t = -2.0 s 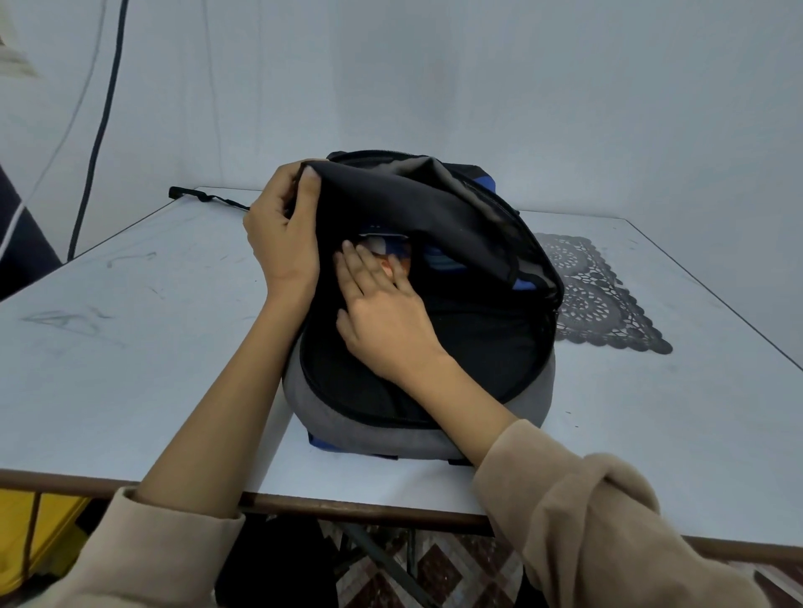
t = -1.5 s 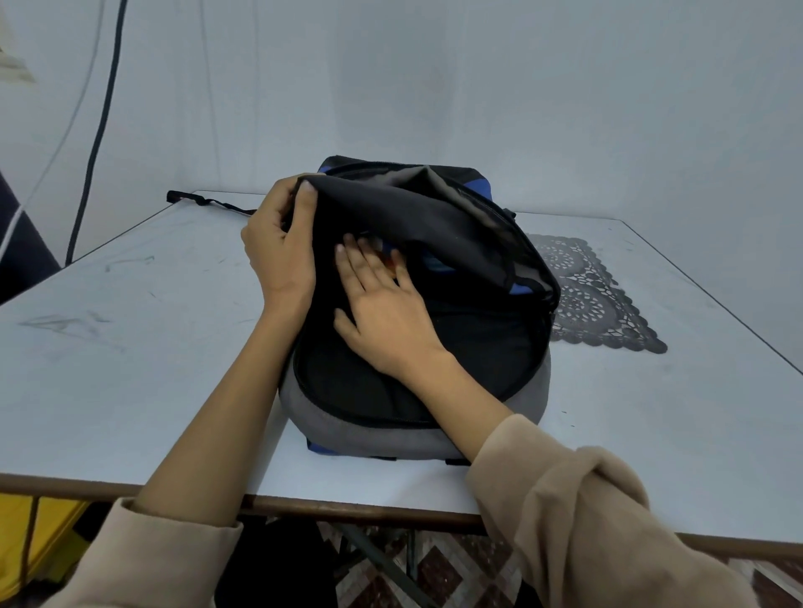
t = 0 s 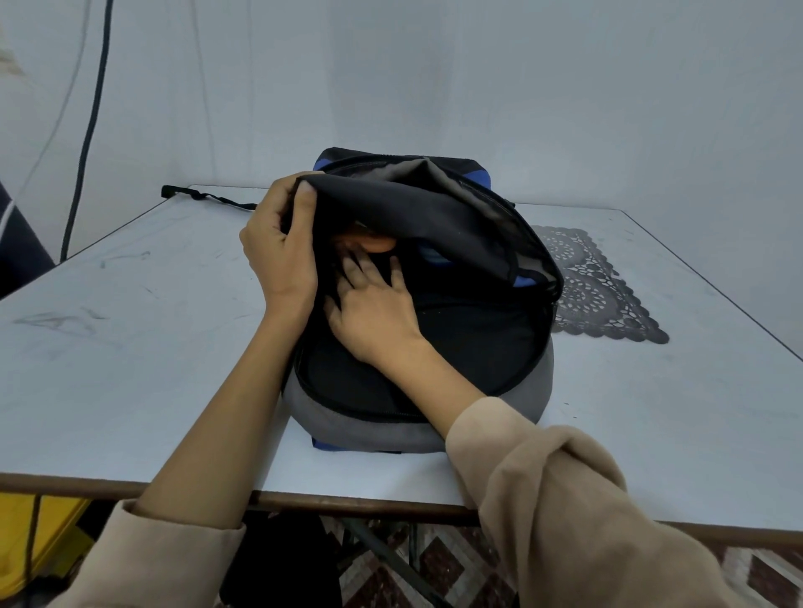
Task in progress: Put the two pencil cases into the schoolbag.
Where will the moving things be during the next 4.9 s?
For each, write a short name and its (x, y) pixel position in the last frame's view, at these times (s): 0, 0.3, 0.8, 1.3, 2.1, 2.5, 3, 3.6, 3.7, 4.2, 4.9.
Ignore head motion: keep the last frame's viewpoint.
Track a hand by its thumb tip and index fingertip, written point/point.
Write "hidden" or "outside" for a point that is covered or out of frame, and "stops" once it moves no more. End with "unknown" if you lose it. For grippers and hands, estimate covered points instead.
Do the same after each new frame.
left hand: (303, 185)/(320, 183) (302, 186)/(317, 184) (304, 194)/(320, 196) (306, 265)/(331, 231) (289, 302)/(287, 284) (284, 360)/(295, 349) (256, 335)/(265, 305) (247, 313)/(260, 308) (248, 316)/(262, 315) (269, 403)/(275, 406) (279, 409)/(286, 417)
right hand: (326, 293)/(334, 263) (329, 294)/(331, 265) (333, 317)/(343, 282) (475, 243)/(452, 231) (529, 300)/(535, 283) (543, 364)/(531, 357) (391, 243)/(382, 225) (303, 276)/(270, 278) (305, 272)/(273, 274) (309, 276)/(279, 275) (290, 406)/(279, 386)

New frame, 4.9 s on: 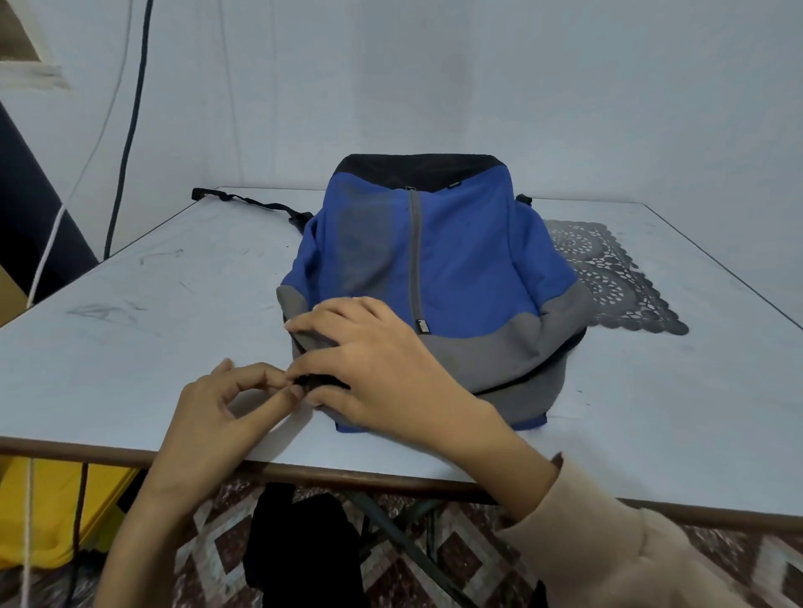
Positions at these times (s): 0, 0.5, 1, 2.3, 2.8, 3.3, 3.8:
left hand: (303, 387)/(309, 397) (305, 336)/(308, 349) (301, 345)/(300, 354) (518, 237)/(504, 253) (574, 280)/(542, 292) (550, 271)/(534, 289) (579, 272)/(544, 287)
right hand: (313, 389)/(303, 370) (322, 361)/(311, 367) (339, 374)/(350, 396) (579, 319)/(576, 304) (580, 319)/(590, 290) (587, 327)/(599, 300) (565, 388)/(578, 370)

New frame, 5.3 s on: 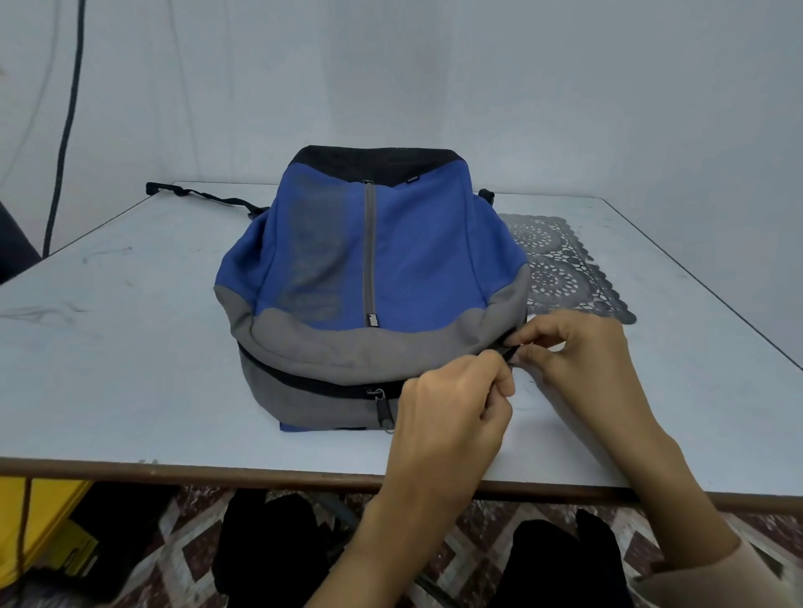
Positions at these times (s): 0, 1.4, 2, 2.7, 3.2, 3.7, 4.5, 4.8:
left hand: (487, 390)/(499, 391) (270, 275)/(269, 280) (302, 313)/(273, 315) (274, 260)/(278, 265) (278, 307)/(262, 273) (273, 281)/(280, 300) (263, 307)/(261, 288) (262, 270)/(240, 251)
right hand: (514, 352)/(504, 344) (529, 278)/(521, 268) (465, 318)/(505, 326) (513, 271)/(522, 242) (499, 284)/(488, 269) (498, 278)/(486, 279) (496, 323)/(507, 286) (521, 258)/(558, 220)

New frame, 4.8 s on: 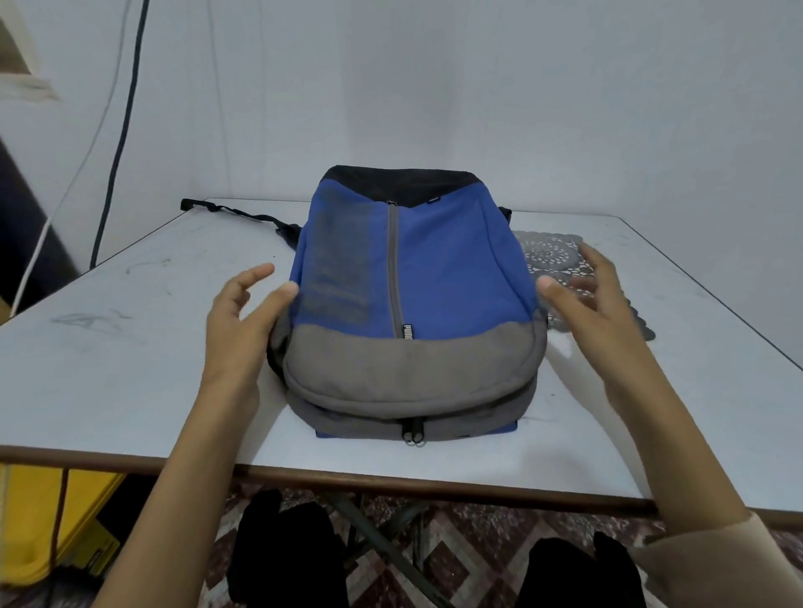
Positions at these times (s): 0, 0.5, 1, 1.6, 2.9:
blue, grey and black backpack: (408, 302) (405, 304) (413, 292) (426, 280) (423, 255)
left hand: (299, 283)/(278, 264) (299, 329)/(307, 291) (312, 315)/(324, 278) (373, 259)/(364, 229) (414, 294)/(418, 284)
right hand: (542, 275)/(577, 239) (504, 329)/(517, 273) (508, 325)/(523, 283) (486, 270)/(527, 207) (438, 300)/(434, 284)

